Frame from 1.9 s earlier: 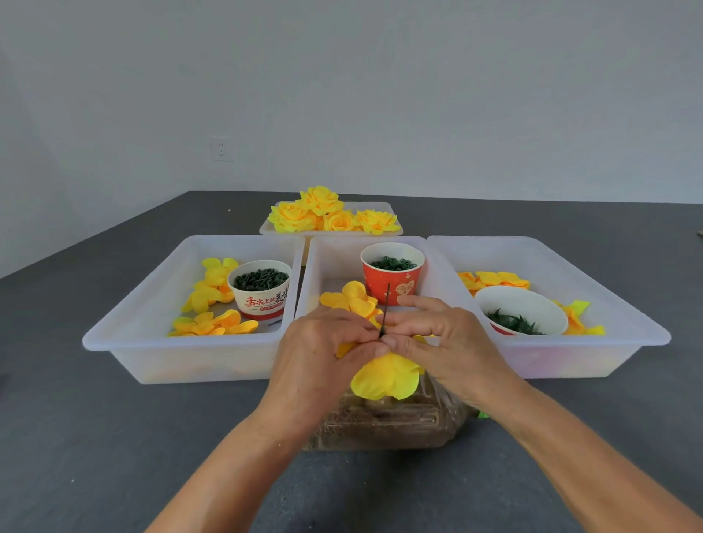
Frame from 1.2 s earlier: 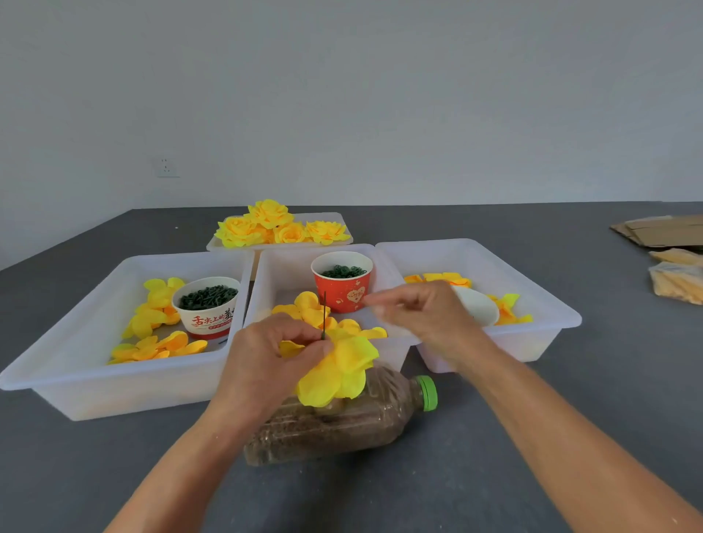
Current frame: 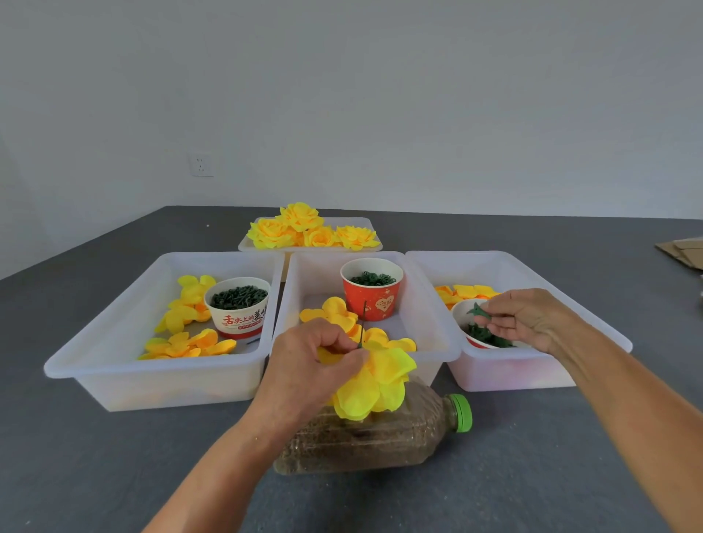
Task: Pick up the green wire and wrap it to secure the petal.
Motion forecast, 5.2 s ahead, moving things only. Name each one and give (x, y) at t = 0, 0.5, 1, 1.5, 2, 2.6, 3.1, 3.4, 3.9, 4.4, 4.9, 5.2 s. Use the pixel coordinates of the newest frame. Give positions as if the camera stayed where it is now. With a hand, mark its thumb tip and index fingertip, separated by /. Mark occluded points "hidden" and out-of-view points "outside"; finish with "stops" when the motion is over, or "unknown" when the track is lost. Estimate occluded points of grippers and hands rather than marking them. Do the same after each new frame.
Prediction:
green star-shaped plastic calyx: (479, 312) (441, 277) (358, 293) (357, 301) (358, 308) (359, 313) (355, 342) (351, 347) (355, 351) (358, 357) stops
left hand: (366, 350)/(361, 357) (369, 349)/(363, 355) (370, 350)/(365, 357) (367, 349)/(362, 358) (366, 350)/(361, 357) (367, 349)/(364, 357) (367, 352)/(362, 361) (358, 358)/(355, 349) (353, 341)/(360, 338) (353, 344)/(358, 348) (354, 348)/(356, 355) (355, 355)/(358, 346)
right hand: (478, 311)/(483, 307) (448, 285)/(437, 270) (366, 302)/(353, 280) (361, 311)/(351, 292) (365, 316)/(352, 305) (363, 311)/(358, 297) (353, 343)/(356, 330) (352, 347)/(352, 336) (351, 348)/(351, 347) (352, 353)/(353, 350) (357, 360)/(350, 354) (355, 358)/(352, 348)

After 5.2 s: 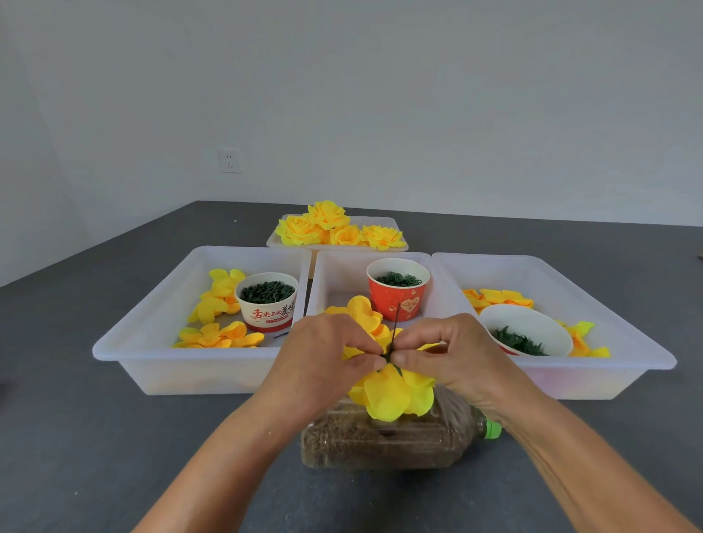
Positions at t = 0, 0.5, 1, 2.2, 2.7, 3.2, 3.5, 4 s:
left hand: (387, 355)/(389, 346) (392, 361)/(390, 353) (387, 362)/(383, 360) (383, 364)/(387, 352) (383, 351)/(392, 343) (403, 326)/(398, 341) (401, 327)/(400, 342) (405, 325)/(400, 336)
right hand: (386, 357)/(384, 348) (387, 361)/(389, 360) (386, 362)/(389, 362) (381, 356)/(387, 361) (379, 350)/(387, 355) (375, 344)/(389, 359) (375, 345)/(384, 337) (383, 358)/(370, 343)

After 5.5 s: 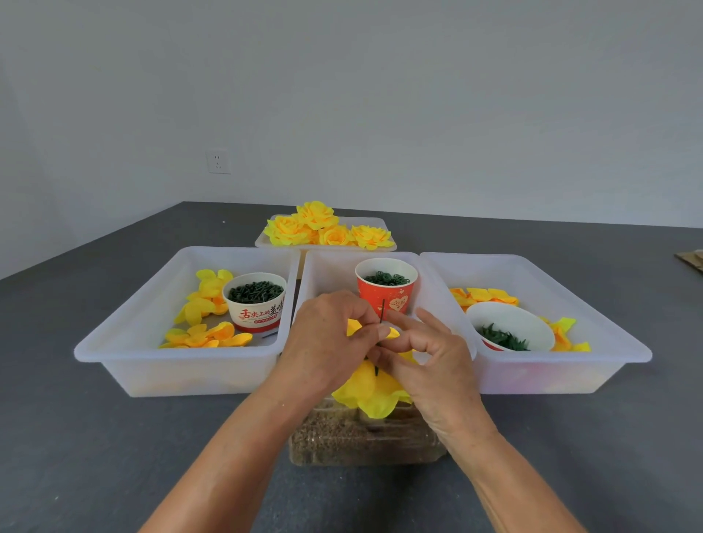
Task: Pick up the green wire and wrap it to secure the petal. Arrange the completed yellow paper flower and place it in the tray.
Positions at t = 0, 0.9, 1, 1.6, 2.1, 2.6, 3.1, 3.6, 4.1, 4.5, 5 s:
yellow artificial rose: (373, 382) (367, 381) (369, 380) (366, 344) (368, 335) (384, 290) (418, 269) (392, 255) (369, 246) (355, 236) (356, 263)
green star-shaped plastic calyx: hidden hidden hidden (374, 324) (378, 317) (395, 272) hidden hidden hidden hidden hidden
left hand: (392, 322)/(385, 334) (387, 323)/(384, 333) (382, 320)/(385, 331) (368, 382)/(360, 344) (389, 361)/(366, 317) (387, 366)/(368, 331) (387, 349)/(385, 358) (375, 254)/(365, 260) (351, 234)/(350, 227) (333, 208)/(346, 214) (328, 246)/(333, 233)
right hand: (364, 351)/(367, 350) (366, 345)/(374, 361) (370, 347)/(375, 358) (373, 307)/(373, 312) (375, 297)/(373, 303) (391, 252)/(397, 273) (422, 254)/(429, 263) (385, 261)/(377, 255) (372, 266)/(370, 260) (357, 255)/(354, 244) (366, 273)/(366, 276)

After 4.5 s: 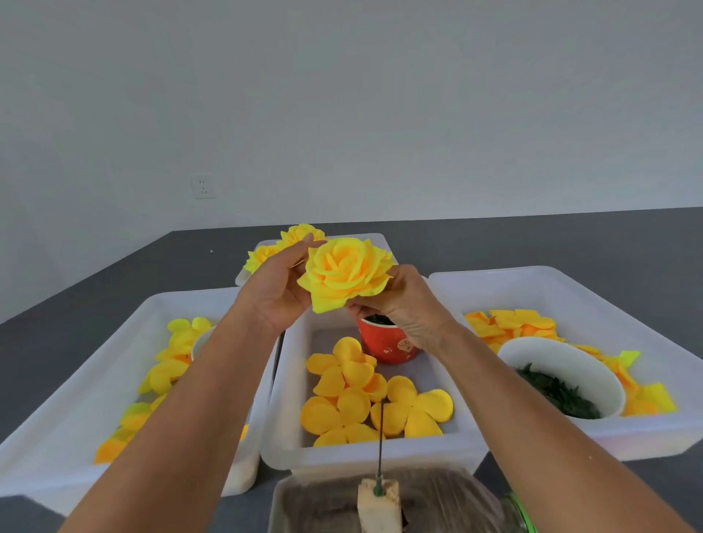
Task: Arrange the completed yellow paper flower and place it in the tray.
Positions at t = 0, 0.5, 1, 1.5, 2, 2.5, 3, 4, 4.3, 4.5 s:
yellow artificial rose: (345, 273) (351, 301) (358, 293) (359, 291) (353, 289) (355, 286) (365, 275) (361, 296) (356, 298) (356, 300)
left hand: (314, 240)/(331, 246) (315, 285)/(319, 267) (322, 278)/(320, 273) (325, 289)/(330, 290) (314, 281)/(324, 286) (332, 281)/(335, 276) (331, 295)/(339, 279) (327, 293)/(326, 284) (319, 299)/(320, 279) (321, 290)/(320, 277)
right hand: (349, 297)/(345, 284) (365, 312)/(365, 315) (365, 310)/(364, 304) (364, 306)/(363, 308) (357, 312)/(358, 307) (353, 310)/(354, 304) (361, 301)/(360, 298) (365, 310)/(367, 306) (359, 313)/(362, 311) (360, 307)/(361, 304)

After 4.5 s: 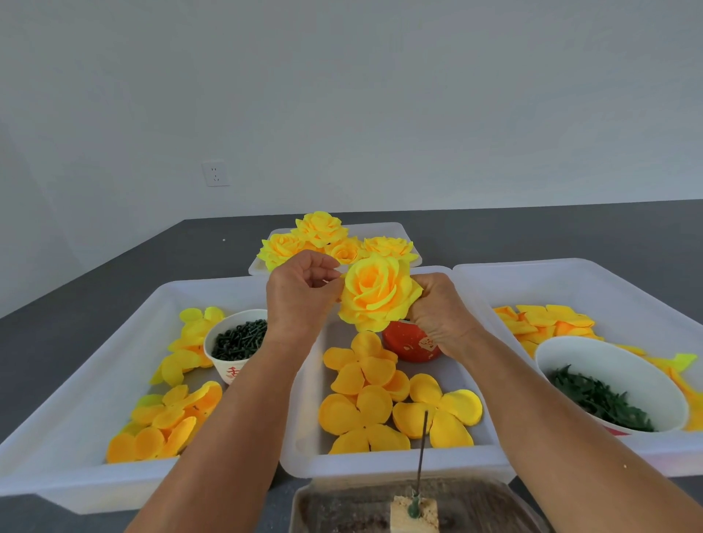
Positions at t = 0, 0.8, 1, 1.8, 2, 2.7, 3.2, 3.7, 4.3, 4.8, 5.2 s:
yellow artificial rose: (378, 292) (373, 296) (375, 294) (382, 284) (385, 276) (382, 277) (387, 272) (384, 281) (389, 268) (380, 276) (379, 280)
left hand: (340, 281)/(340, 267) (348, 274)/(348, 285) (348, 269)/(346, 284) (350, 271)/(343, 284) (343, 260)/(349, 279) (344, 258)/(343, 259) (362, 293)/(374, 277) (368, 275)/(367, 283) (336, 250)/(344, 261) (345, 272)/(345, 279) (345, 260)/(350, 251)
right hand: (381, 300)/(382, 297) (378, 310)/(377, 306) (383, 306)/(385, 305) (389, 295)/(392, 296) (392, 289)/(392, 278) (380, 294)/(386, 289) (380, 291)/(386, 284) (375, 293)/(381, 289) (383, 291)/(391, 281) (381, 297)/(385, 292) (382, 292)/(387, 284)

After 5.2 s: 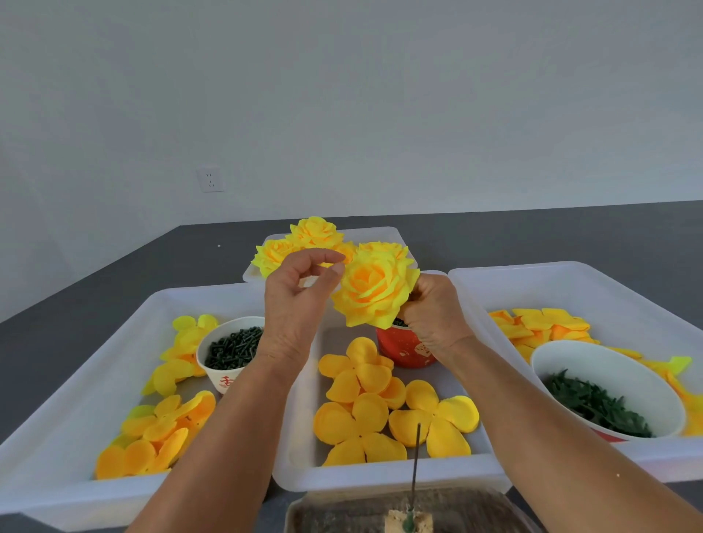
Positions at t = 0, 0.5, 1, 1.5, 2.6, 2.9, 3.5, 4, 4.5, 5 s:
yellow artificial rose: (373, 286) (380, 286) (377, 290) (368, 297) (372, 298) (378, 283) (379, 285) (376, 289) (392, 274) (392, 272)
left hand: (338, 266)/(343, 257) (367, 279)/(362, 287) (364, 277)/(364, 290) (378, 294)/(369, 292) (346, 280)/(340, 286) (323, 259)/(335, 278) (342, 285)/(343, 293) (333, 287)/(342, 283) (327, 271)/(336, 278) (336, 269)/(343, 287)
right hand: (377, 297)/(382, 290) (380, 292)/(386, 287) (363, 305)/(368, 290) (361, 313)/(367, 299) (372, 306)/(374, 306) (376, 297)/(384, 298) (379, 298)/(387, 297) (370, 303)/(375, 296) (380, 295)/(390, 294) (385, 292)/(392, 284)

